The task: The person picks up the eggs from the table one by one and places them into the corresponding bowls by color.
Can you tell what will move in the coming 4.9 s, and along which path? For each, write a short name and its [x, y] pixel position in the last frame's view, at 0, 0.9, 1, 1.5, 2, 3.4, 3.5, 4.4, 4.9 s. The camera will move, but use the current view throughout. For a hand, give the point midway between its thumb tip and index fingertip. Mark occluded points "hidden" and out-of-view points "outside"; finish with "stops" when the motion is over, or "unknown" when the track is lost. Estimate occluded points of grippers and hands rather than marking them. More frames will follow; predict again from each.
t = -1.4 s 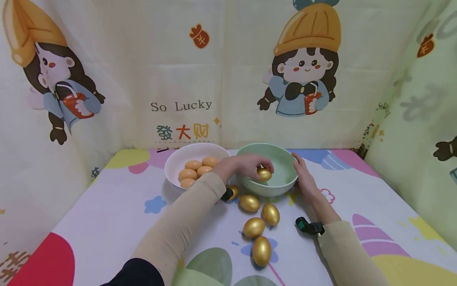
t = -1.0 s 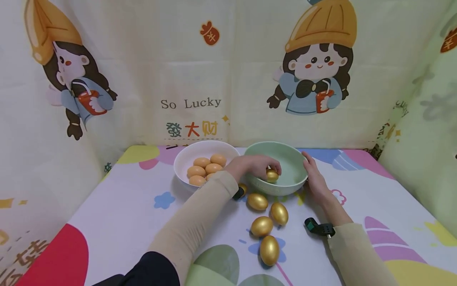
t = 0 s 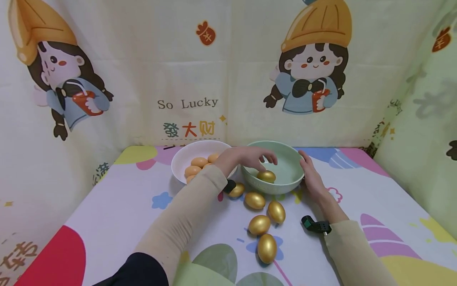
golden egg: [259, 225] [259, 225] [259, 225] [259, 225] [260, 224] [264, 209] [266, 204] [267, 162] [266, 160]
left hand: [271, 168] [266, 177] [265, 180] [263, 211] [265, 229] [267, 214] [269, 208] [272, 163] [269, 162]

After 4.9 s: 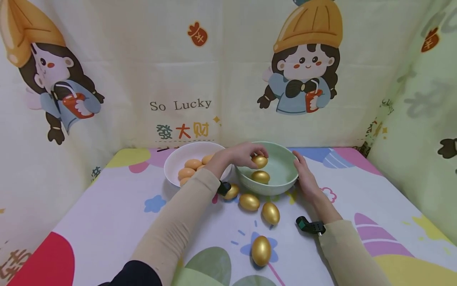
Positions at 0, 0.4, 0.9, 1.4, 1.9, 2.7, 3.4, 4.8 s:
golden egg: [259, 161] [258, 165] [255, 169] [256, 171] [254, 168] stops
left hand: [262, 162] [260, 167] [257, 171] [258, 172] [263, 164] [272, 177] [269, 219] [265, 260]

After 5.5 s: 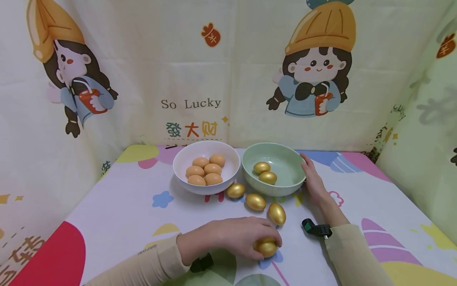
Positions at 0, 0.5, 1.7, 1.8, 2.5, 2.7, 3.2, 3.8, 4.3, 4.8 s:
golden egg: [266, 247] [266, 238] [269, 197] [268, 192] [269, 172] [269, 170] [266, 167] [264, 166] stops
left hand: [272, 256] [271, 247] [271, 202] [271, 197] [273, 176] [273, 173] [271, 170] [267, 168] stops

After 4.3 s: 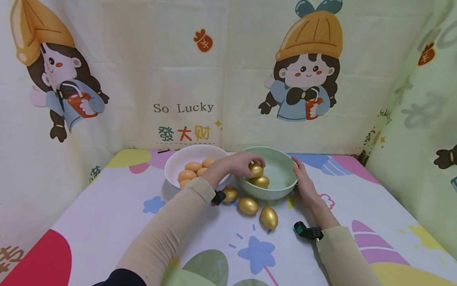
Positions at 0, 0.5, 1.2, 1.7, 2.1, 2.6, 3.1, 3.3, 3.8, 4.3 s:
left hand: [259, 171] [257, 173] [261, 174] [259, 178] [259, 179] [260, 175] [264, 171] [264, 172] [273, 181] [277, 208]

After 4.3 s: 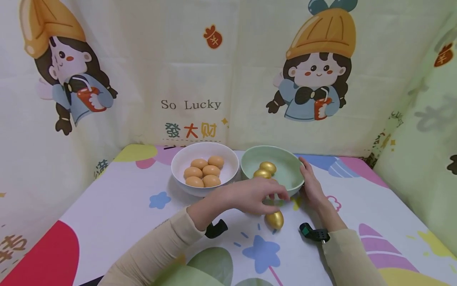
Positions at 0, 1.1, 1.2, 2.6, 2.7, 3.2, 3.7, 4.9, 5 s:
golden egg: [274, 218] [276, 219] [277, 221] [282, 224] [282, 225] [284, 222] [287, 202] [275, 174] [275, 173]
left hand: [284, 209] [283, 226] [283, 228] [287, 230] [287, 231] [288, 228] [292, 207] [280, 178] [280, 177]

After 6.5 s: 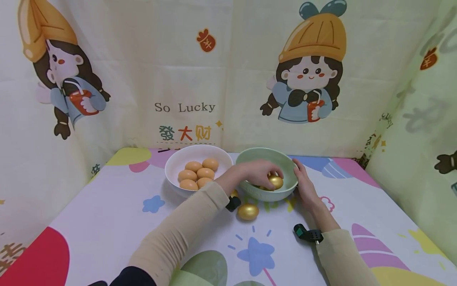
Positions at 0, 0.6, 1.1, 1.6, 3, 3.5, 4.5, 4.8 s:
golden egg: [275, 182] [272, 182] [266, 177] [270, 179] [264, 180] [266, 186] stops
left hand: [279, 185] [275, 185] [270, 180] [274, 183] [268, 182] [270, 178] [272, 188] [266, 202]

